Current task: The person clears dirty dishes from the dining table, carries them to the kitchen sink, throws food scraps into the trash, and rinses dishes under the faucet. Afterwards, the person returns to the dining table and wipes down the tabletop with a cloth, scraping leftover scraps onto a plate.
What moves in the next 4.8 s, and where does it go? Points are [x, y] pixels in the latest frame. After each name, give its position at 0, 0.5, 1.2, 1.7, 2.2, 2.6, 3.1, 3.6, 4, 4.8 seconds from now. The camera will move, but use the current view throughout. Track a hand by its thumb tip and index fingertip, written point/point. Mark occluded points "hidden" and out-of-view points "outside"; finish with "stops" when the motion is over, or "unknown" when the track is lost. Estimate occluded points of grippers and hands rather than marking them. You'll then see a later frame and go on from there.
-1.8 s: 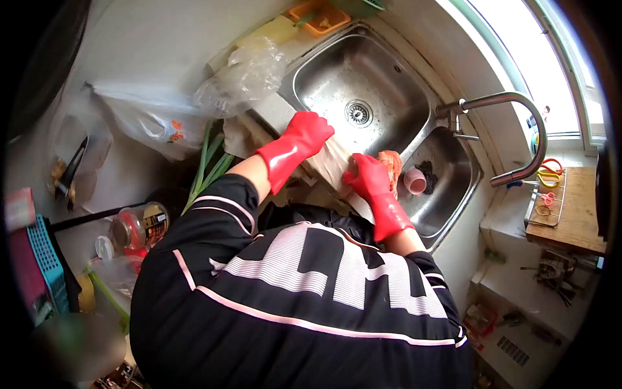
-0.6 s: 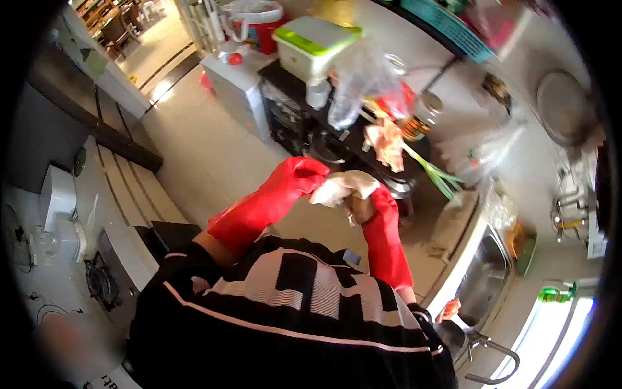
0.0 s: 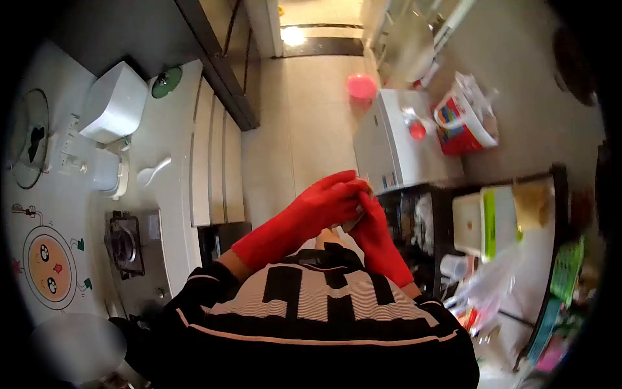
beige cleaning cloth: [354, 216] [329, 31] outside outside outside outside outside outside outside outside
left hand: [346, 189]/[357, 175] [234, 80]/[235, 83] outside outside outside outside outside outside outside outside
right hand: [368, 192]/[356, 179] [337, 22]/[327, 25] outside outside outside outside outside outside outside outside

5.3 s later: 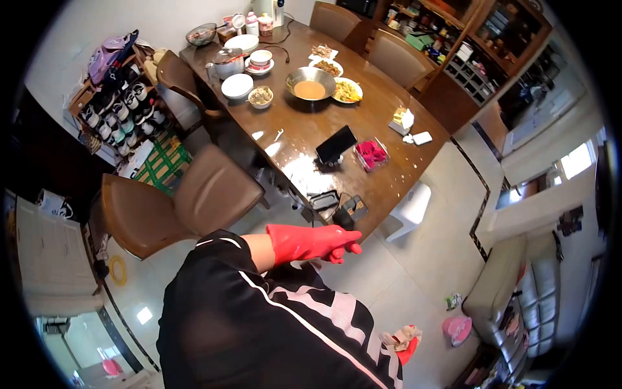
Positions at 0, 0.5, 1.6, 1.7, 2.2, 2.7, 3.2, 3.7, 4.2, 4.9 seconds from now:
beige cleaning cloth: [401, 337] [441, 241] hidden hidden [406, 222] [381, 137] [356, 115] [359, 115] [385, 137] [300, 109]
stack of white plates: [237, 87] [237, 87] [237, 87] [237, 87] [237, 85] [232, 94] [202, 126] [207, 150] [217, 135] [215, 103]
left hand: [359, 233]/[356, 253] [275, 157]/[286, 172] [235, 91]/[239, 104] [235, 91]/[240, 103] [233, 90]/[238, 96] [229, 101]/[232, 106] [199, 135]/[202, 141] [204, 162]/[211, 170] [213, 146]/[217, 153] [209, 111]/[214, 118]
right hand: [421, 336]/[414, 338] [449, 231]/[448, 235] [405, 221]/[400, 224] [403, 223]/[398, 227] [421, 211]/[415, 214] [392, 123]/[390, 129] [362, 105]/[361, 109] [361, 108]/[366, 109] [388, 130]/[393, 131] [298, 111]/[298, 110]

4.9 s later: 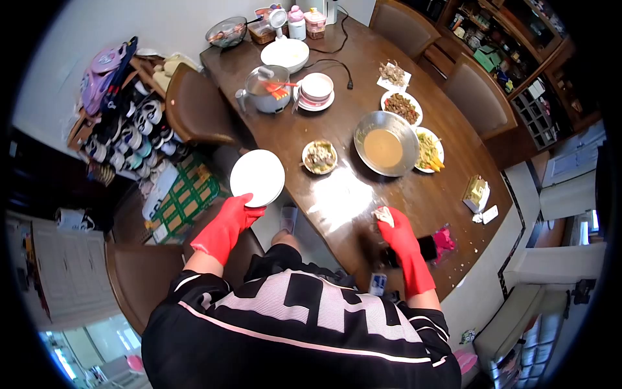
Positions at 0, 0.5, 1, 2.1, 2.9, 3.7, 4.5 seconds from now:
beige cleaning cloth: [383, 216] [345, 175] stops
stack of white plates: [258, 178] [265, 136] [277, 132] [298, 130] [286, 120] [287, 118] [294, 124]
stack of pink and red bowls on a dish: [315, 90] [315, 90] [319, 95] [330, 98] [294, 118] stops
metal spoon: [296, 100] [296, 100] [301, 106] [323, 111] [311, 117] [309, 116] [319, 116]
left hand: [250, 194]/[257, 199] [254, 140]/[258, 146] [266, 138]/[271, 142] [288, 138]/[292, 140] [274, 130]/[280, 135] [276, 124]/[279, 131] [287, 134]/[288, 136]
right hand: [380, 220]/[379, 214] [338, 120]/[347, 122] [318, 110]/[315, 115] [338, 109]/[334, 111] [306, 120]/[311, 125] [314, 109]/[321, 112] [340, 122]/[343, 127]

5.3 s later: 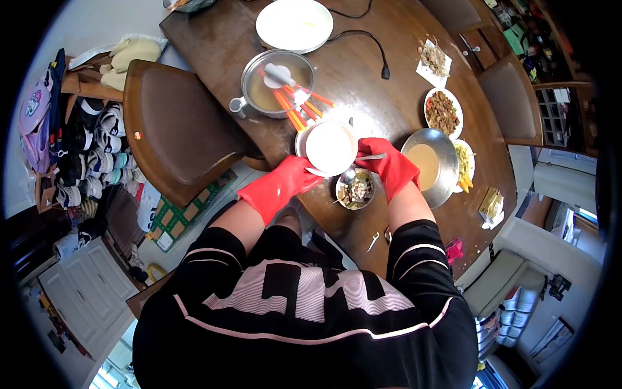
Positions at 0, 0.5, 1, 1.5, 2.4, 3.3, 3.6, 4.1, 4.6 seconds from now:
metal spoon: [351, 160] [352, 160] [354, 155] [354, 147] [391, 178] [322, 197] [329, 193] [338, 176] [365, 156]
metal spoon: [365, 158] [365, 159] [366, 159] [354, 170] stops
left hand: [312, 162]/[317, 159] [313, 160]/[317, 160] [313, 161]/[317, 162] [313, 169]/[315, 170] [366, 234]/[367, 225] [296, 166]/[294, 163] [294, 165]/[292, 162] [302, 167]/[289, 163] [305, 140]/[288, 135]
right hand: [358, 142]/[353, 144] [354, 145]/[347, 148] [355, 153]/[348, 153] [358, 159]/[352, 153] [370, 222]/[371, 196] [349, 217]/[338, 214] [347, 213]/[349, 203] [360, 190]/[361, 184] [377, 167]/[386, 145]

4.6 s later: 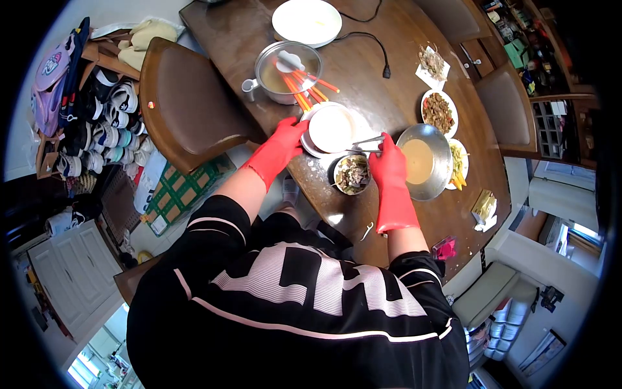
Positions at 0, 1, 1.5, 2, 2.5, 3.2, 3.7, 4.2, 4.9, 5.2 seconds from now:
stack of white plates: [326, 133] [328, 134] [328, 133] [327, 135] [328, 135] [318, 143] [309, 154] [291, 162] [285, 166] [298, 165]
stack of pink and red bowls on a dish: [329, 129] [327, 130] [327, 129] [326, 131] [323, 131] [314, 139] [302, 151] [280, 161] [274, 166] [287, 164]
metal spoon: [363, 142] [362, 146] [368, 138] [357, 145] [355, 148] [343, 160] [338, 173] [318, 182] [307, 193] [316, 199]
metal spoon: [358, 150] [360, 148] [361, 141] [344, 152] [352, 149] [341, 164] [334, 179] [321, 192] [310, 202] [317, 208]
left hand: [309, 121]/[293, 119] [310, 136]/[314, 131] [308, 129]/[317, 130] [314, 124]/[324, 125] [321, 117]/[337, 115] [332, 157]/[336, 135] [322, 162]/[325, 145] [301, 182]/[310, 159] [300, 187]/[298, 158] [312, 176]/[312, 154]
right hand: [374, 153]/[384, 133] [379, 130]/[379, 126] [364, 121]/[360, 117] [361, 121]/[357, 119] [383, 124]/[378, 119] [356, 163]/[352, 154] [351, 188]/[356, 168] [380, 191]/[378, 190] [360, 184]/[354, 188] [364, 191]/[356, 193]

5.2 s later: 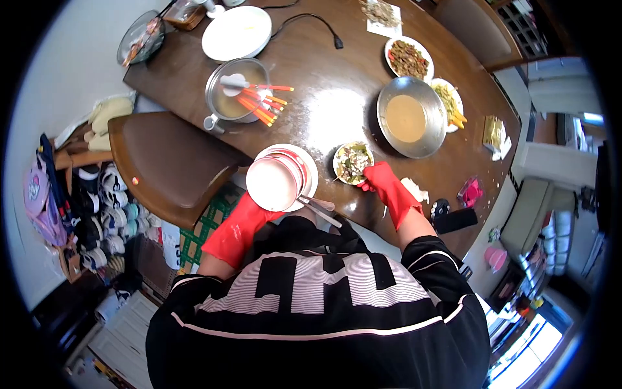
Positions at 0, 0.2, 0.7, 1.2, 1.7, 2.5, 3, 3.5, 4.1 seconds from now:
stack of white plates: [287, 177] [304, 175] [403, 243] [435, 328] [410, 367] outside outside outside outside
stack of pink and red bowls on a dish: [275, 182] [292, 180] [397, 240] [436, 325] [414, 366] outside outside outside outside
metal spoon: [317, 202] [327, 211] [401, 272] [415, 340] [394, 365] [312, 388] outside outside outside
metal spoon: [320, 213] [328, 220] [395, 279] [409, 342] [392, 363] [313, 387] outside outside outside
small bowl of food scraps: [353, 163] [370, 180] [416, 275] [400, 337] [361, 369] [290, 375] [252, 383] [223, 382] [201, 386]
left hand: [304, 183]/[297, 160] [318, 184]/[314, 160] [411, 258]/[412, 232] [429, 335]/[437, 322] [409, 369]/[409, 363] outside outside outside outside
right hand: [364, 171]/[358, 177] [379, 191]/[372, 195] [413, 282]/[406, 282] [393, 341]/[390, 339] [355, 368]/[356, 366] [287, 371]/[290, 370] [251, 380]/[253, 380] [222, 380]/[224, 379] [199, 385]/[201, 384]

